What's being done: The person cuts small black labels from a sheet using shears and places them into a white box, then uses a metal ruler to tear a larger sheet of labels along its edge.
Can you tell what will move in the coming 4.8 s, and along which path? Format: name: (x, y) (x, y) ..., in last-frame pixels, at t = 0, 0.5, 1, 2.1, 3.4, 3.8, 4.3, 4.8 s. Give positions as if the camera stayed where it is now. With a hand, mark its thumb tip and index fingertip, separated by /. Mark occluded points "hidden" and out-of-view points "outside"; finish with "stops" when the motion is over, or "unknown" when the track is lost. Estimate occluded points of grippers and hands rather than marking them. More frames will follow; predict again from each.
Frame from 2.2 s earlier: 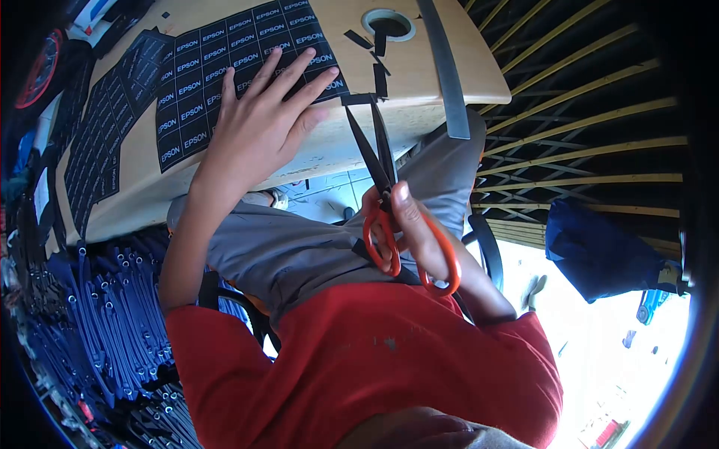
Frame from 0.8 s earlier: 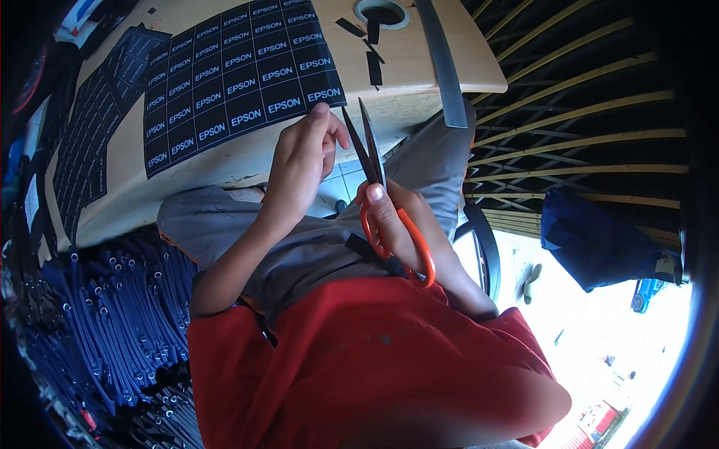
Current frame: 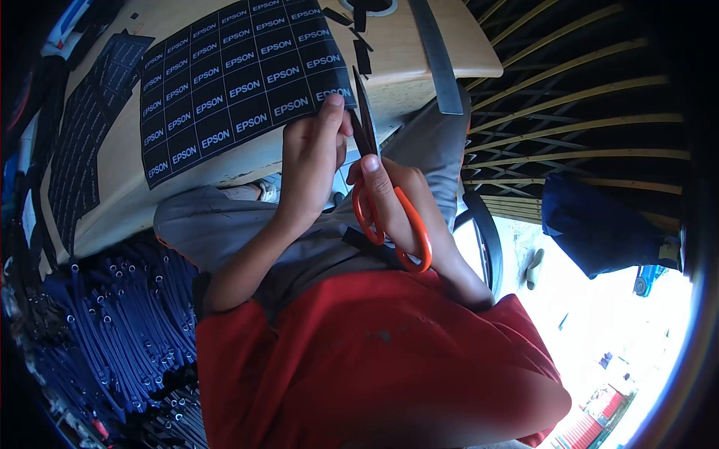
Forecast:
orange-handled shears: (374, 174) (377, 160) (381, 159) (386, 166) (383, 168) (383, 172) stops
large black EPSON label sheet: (238, 81) (248, 79) (254, 81) (255, 81) (252, 86) (250, 88) (248, 91) (249, 94)
left hand: (335, 96)/(347, 138) (343, 94)/(358, 133) (350, 96)/(360, 137) (358, 97)/(364, 134) (357, 101)/(359, 143) stops
right hand: (365, 157)/(368, 194) (380, 143)/(365, 182) (384, 144)/(368, 183) (381, 155)/(372, 178) (380, 157)/(371, 187) (380, 161)/(372, 194) (376, 164)/(375, 196) (384, 161)/(374, 193)

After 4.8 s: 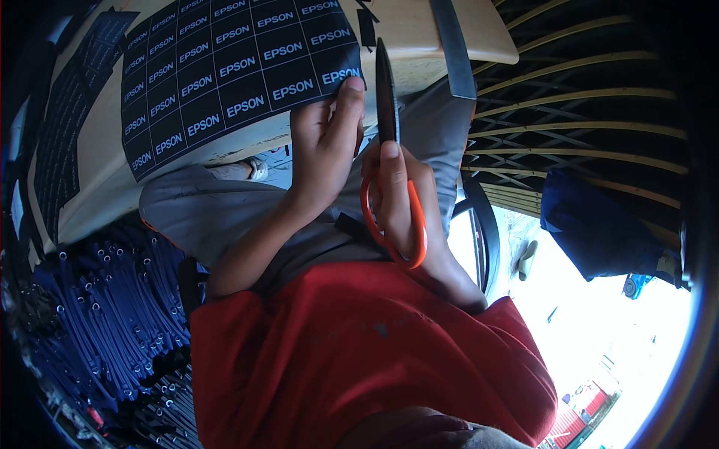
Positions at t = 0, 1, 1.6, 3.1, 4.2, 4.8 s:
orange-handled shears: (389, 157) (393, 167) (396, 157) (404, 152) (412, 207) hidden
large black EPSON label sheet: (233, 65) (242, 63) (253, 70) (257, 73) (198, 29) (199, 17)
left hand: (355, 79)/(358, 124) (364, 91)/(356, 138) (378, 112)/(380, 132) (383, 121)/(385, 138) (301, 127)/(290, 58) (245, 33)/outside
right hand: (386, 145)/(372, 179) (389, 158)/(371, 176) (393, 140)/(379, 172) (403, 138)/(385, 167) (366, 248)/(369, 167) unknown

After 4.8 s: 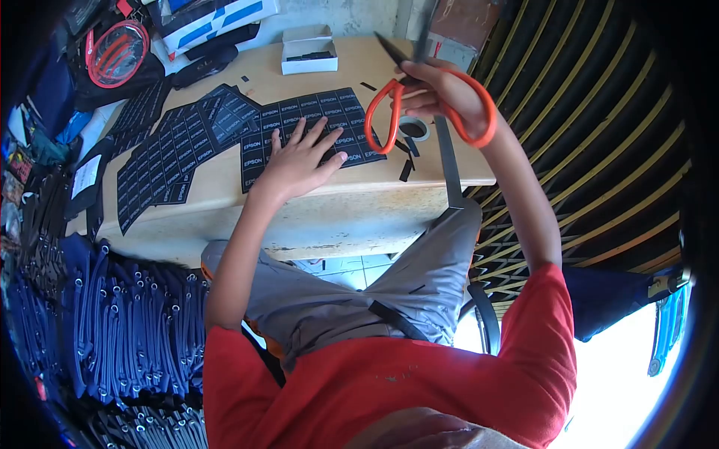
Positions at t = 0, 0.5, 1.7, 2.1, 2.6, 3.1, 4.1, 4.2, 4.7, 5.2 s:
orange-handled shears: (418, 85) (387, 74) (372, 85) (382, 76) (386, 54) (367, 60) stops
large black EPSON label sheet: (310, 135) (330, 138) (330, 138) (330, 138) (330, 138) (330, 138) (330, 138) (330, 138) (330, 138) (331, 149)
long metal ruler: (443, 126) (443, 126) (443, 126) (443, 126) (443, 126) (443, 126) (443, 126) (443, 126) (443, 126) (437, 108)
left hand: (343, 158)/(335, 130) (346, 165)/(341, 134) (341, 152)/(343, 131) (398, 99)/(395, 86) (388, 59)/(386, 55) (383, 76)/(375, 72) (419, 95)/(422, 67) (419, 95)/(425, 69) (417, 89)/(419, 87) (359, 126)/(364, 101)
right hand: (407, 66)/(402, 79) (367, 57)/(376, 74) (384, 66)/(390, 74) (385, 61)/(396, 70) (404, 48)/(406, 41) (421, 50)/(424, 43) (413, 62)/(411, 62) (414, 61)/(412, 62) (430, 51)/(425, 49) (445, 170)/(461, 152)

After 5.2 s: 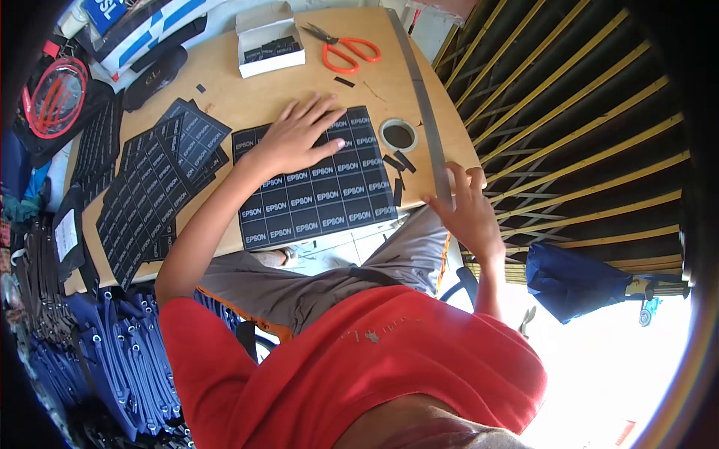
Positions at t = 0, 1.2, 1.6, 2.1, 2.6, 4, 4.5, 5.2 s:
large black EPSON label sheet: (315, 177) (301, 174) (305, 177) (328, 165) (381, 156) (400, 146) stops
long metal ruler: (424, 99) (404, 140) (359, 151) (405, 170) (408, 162) (429, 161) (424, 168) (424, 171)
left hand: (340, 143)/(343, 108) (323, 135)/(310, 99) (307, 116)/(299, 85) (339, 106)/(324, 81) (394, 96)/(386, 74) (415, 138)/(414, 99) (416, 140)/(416, 101) (418, 142)/(421, 107)
right hand: (437, 191)/(454, 168) (419, 253)/(417, 253) (400, 279)/(396, 280) (428, 304)/(432, 305) (432, 276)/(432, 277) (454, 236)/(464, 203) (445, 247)/(459, 211) (445, 249)/(458, 214)

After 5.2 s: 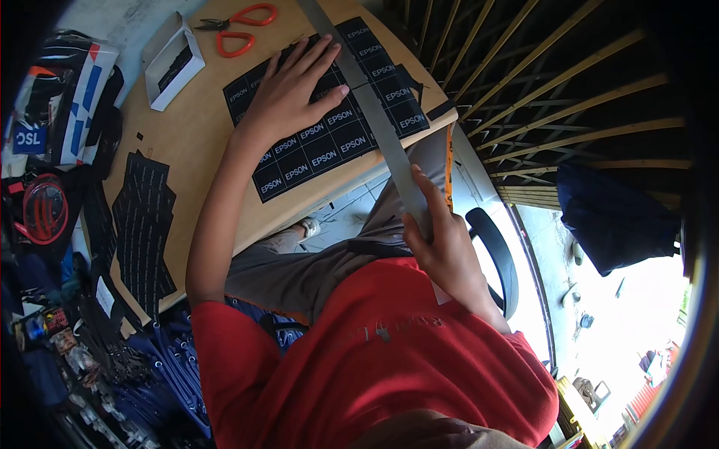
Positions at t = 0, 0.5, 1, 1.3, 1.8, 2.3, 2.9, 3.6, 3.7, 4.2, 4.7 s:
large black EPSON label sheet: (321, 108) (321, 108) (316, 115) (255, 162) (213, 196) (233, 200) (233, 200) (233, 200) (233, 200) (205, 188) (208, 187)
long metal ruler: (376, 118) (378, 121) (371, 120) (358, 123) (241, 192) (224, 187) (228, 172) (227, 163) (231, 163) (229, 190) (231, 188)
left hand: (344, 92)/(334, 47) (345, 87)/(336, 47) (335, 94)/(323, 50) (267, 146)/(249, 104) (223, 183)/(198, 149) (153, 210)/(136, 200) (170, 228)/(147, 203) (166, 218)/(140, 193) (196, 219)/(174, 184) (202, 200)/(179, 173) (203, 196)/(183, 167)
right hand: (408, 223)/(417, 172) (405, 222)/(418, 172) (406, 229)/(415, 178) (413, 244)/(418, 195) (345, 279)/(326, 230) (329, 267)/(304, 220) (334, 257)/(312, 210) (340, 254)/(318, 208) (342, 253)/(320, 206) (321, 259)/(298, 214) (315, 255)/(292, 210)

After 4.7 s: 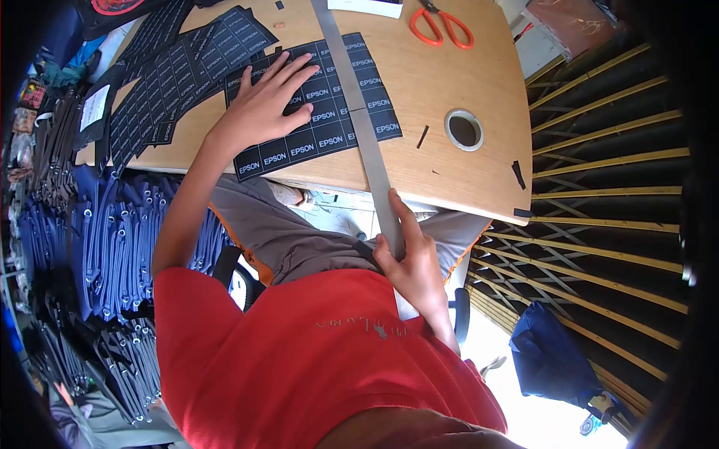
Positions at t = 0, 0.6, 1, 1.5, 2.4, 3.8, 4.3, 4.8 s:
long metal ruler: (363, 129) (367, 133) (367, 131) (365, 133) (367, 135) (370, 142) (361, 147) (367, 148)
left hand: (306, 106)/(315, 67) (332, 100)/(343, 65) (329, 97)/(345, 65) unknown
right hand: (382, 240)/(398, 192) (389, 245)/(404, 195) (389, 243)/(405, 191) (383, 244)/(403, 193) (385, 248)/(400, 196) (386, 249)/(403, 197) (420, 171)/(431, 155) (389, 132)/(401, 124)

